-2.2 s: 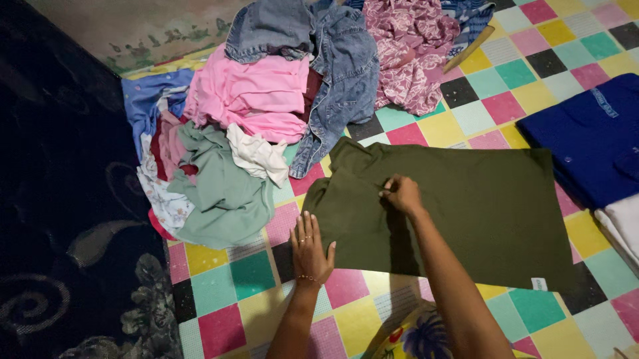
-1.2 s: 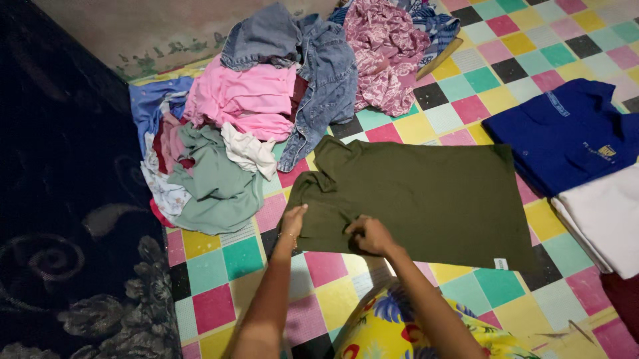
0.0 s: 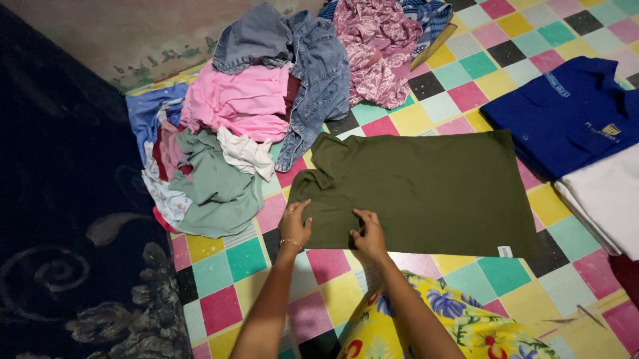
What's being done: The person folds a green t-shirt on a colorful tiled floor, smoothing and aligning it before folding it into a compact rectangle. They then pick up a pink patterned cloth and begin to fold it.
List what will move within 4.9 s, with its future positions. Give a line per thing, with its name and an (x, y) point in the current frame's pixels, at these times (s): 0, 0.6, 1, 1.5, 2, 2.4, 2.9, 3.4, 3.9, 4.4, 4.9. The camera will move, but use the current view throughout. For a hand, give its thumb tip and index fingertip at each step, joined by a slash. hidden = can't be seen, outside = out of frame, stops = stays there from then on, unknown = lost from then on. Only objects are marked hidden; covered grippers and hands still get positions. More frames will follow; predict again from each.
left hand: (310, 220)/(308, 201) (323, 225)/(317, 202) (346, 230)/(336, 202) (378, 237)/(380, 211) (378, 236)/(382, 212) (394, 237)/(392, 210) (403, 237)/(392, 203) (402, 238)/(389, 201) (402, 239)/(389, 201) (402, 242)/(388, 210) (405, 235)/(391, 203)
right hand: (353, 232)/(356, 210) (347, 236)/(351, 209) (353, 233)/(362, 209) (391, 212)/(393, 208) (394, 208)/(393, 205) (417, 212)/(424, 196) (441, 220)/(458, 198) (480, 216)/(508, 199) (498, 220)/(524, 205) (487, 254)/(504, 233) (482, 266)/(478, 252)

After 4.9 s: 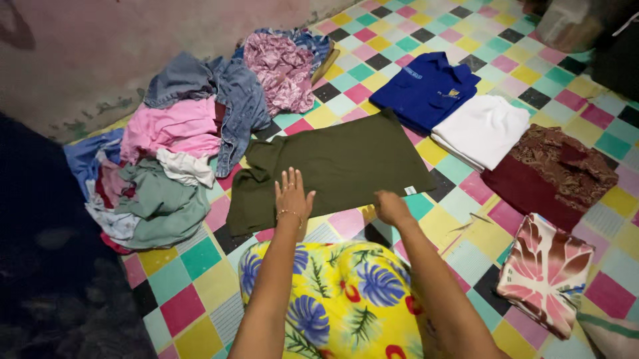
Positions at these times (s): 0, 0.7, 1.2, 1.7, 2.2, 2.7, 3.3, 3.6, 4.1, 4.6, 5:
left hand: (314, 192)/(297, 170) (323, 214)/(329, 202) (319, 210)/(321, 205) (313, 206)/(317, 200) (324, 210)/(320, 198) (334, 206)/(309, 182) (313, 186)/(301, 172) (247, 160)/(242, 158) (227, 177)/(222, 175) (246, 177)/(225, 171) (249, 176)/(226, 173)
right hand: (379, 203)/(374, 195) (349, 203)/(342, 199) (337, 207)/(336, 204) (334, 200)/(335, 197) (340, 202)/(341, 196) (377, 183)/(392, 167) (370, 175)/(384, 162) (306, 158)/(307, 153) (229, 164)/(234, 154) (233, 122)/(238, 124) (235, 131)/(235, 129)

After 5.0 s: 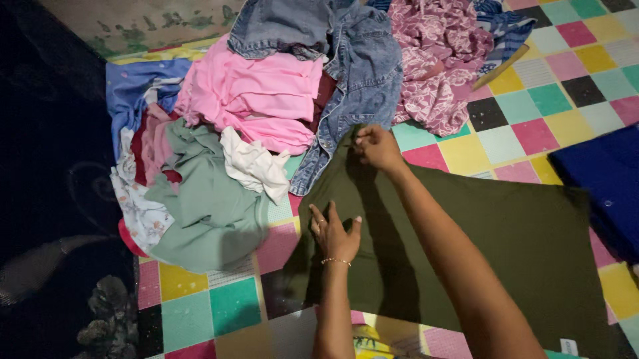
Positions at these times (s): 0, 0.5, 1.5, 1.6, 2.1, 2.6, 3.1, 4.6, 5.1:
olive green t-shirt: (444, 251) (433, 243) (434, 253) (435, 253) (442, 252) (430, 261) (443, 268) (445, 265) (446, 271)
left hand: (359, 221)/(330, 201) (370, 225)/(351, 200) (343, 152)/(338, 144) (346, 150)/(340, 144) (341, 152)/(335, 146) (316, 230)/(314, 225) (321, 209)/(324, 205) (321, 275)/(325, 270) (352, 310)/(346, 287)
right hand: (359, 140)/(360, 136) (461, 208)/(461, 204) (568, 199)/(562, 190) (573, 204)/(572, 195) (604, 228)/(605, 222) (593, 289)/(594, 282) (529, 282)/(533, 263) (389, 292)/(377, 278) (380, 303)/(377, 290)

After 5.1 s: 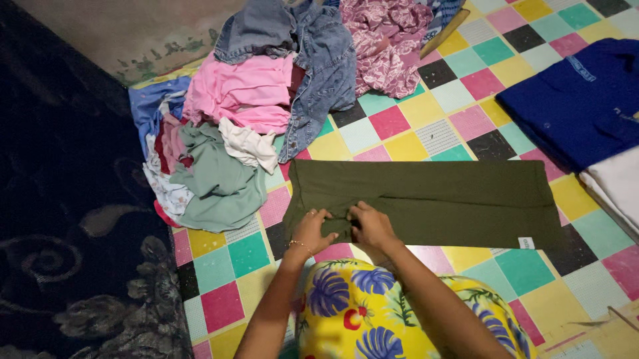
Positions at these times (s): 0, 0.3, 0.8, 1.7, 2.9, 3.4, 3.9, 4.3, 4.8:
left hand: (334, 236)/(327, 219) (336, 239)/(326, 219) (325, 230)/(327, 218) (327, 233)/(327, 216) (323, 224)/(314, 226) (306, 208)/(303, 211) (305, 208)/(297, 206) (308, 208)/(300, 205) (321, 196)/(323, 206)
right hand: (356, 226)/(351, 217) (350, 214)/(349, 210) (342, 223)/(342, 200) (344, 215)/(341, 201) (377, 216)/(380, 216) (369, 201)/(373, 206) (370, 206)/(375, 206) (372, 211)/(377, 211) (372, 213)/(366, 206)

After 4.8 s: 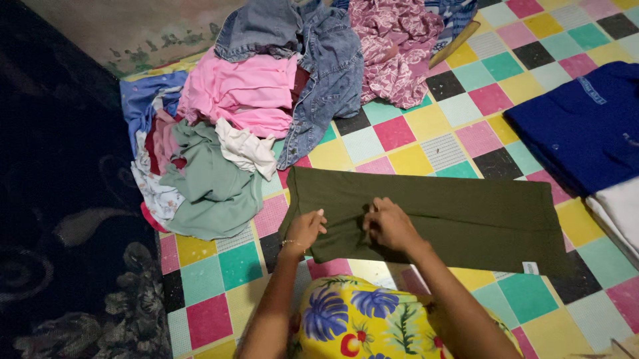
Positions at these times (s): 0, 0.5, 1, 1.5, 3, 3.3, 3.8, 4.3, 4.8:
left hand: (322, 212)/(323, 221) (317, 198)/(319, 199) (320, 225)/(321, 216) (314, 197)/(306, 189) (336, 208)/(318, 181) (336, 211)/(314, 184) (332, 208)/(312, 182) (286, 173)/(291, 165) (288, 170)/(289, 165)
right hand: (375, 233)/(369, 226) (365, 189)/(369, 187) (360, 195)/(362, 187) (363, 184)/(370, 189) (340, 208)/(353, 183) (349, 204)/(367, 181) (346, 207)/(363, 182) (342, 210)/(348, 183) (303, 221)/(299, 193)

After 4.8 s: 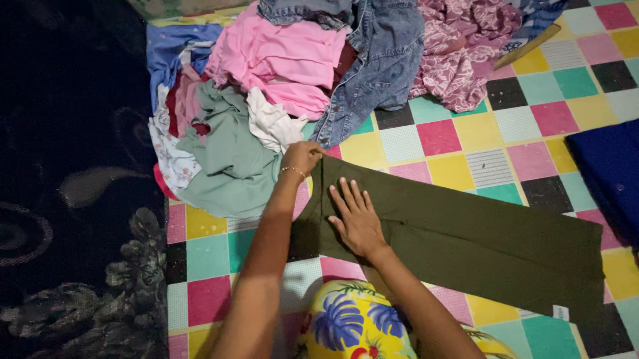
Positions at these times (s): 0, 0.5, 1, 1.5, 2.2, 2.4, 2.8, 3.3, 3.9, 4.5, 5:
olive green t-shirt: (451, 242) (455, 238) (460, 241) (467, 240) (465, 237) (466, 237) (469, 237) (452, 235) (458, 234) (461, 234) (470, 236)
left hand: (321, 155)/(323, 150) (322, 151)/(318, 151) (328, 158)/(320, 152) (437, 229)/(440, 217) (474, 263)/(487, 231) (479, 263)/(492, 233) (488, 263)/(493, 233) (530, 282)/(549, 253) (541, 274)/(558, 243) (542, 274)/(560, 241) (546, 257)/(560, 227)
right hand: (331, 218)/(333, 187) (333, 220)/(337, 189) (342, 211)/(354, 181) (464, 239)/(468, 218) (529, 256)/(532, 243) (539, 254)/(543, 249) (561, 261)/(562, 254) (622, 275)/(622, 285) (620, 271)/(631, 280) (632, 272)/(637, 276) (580, 248)/(615, 235)

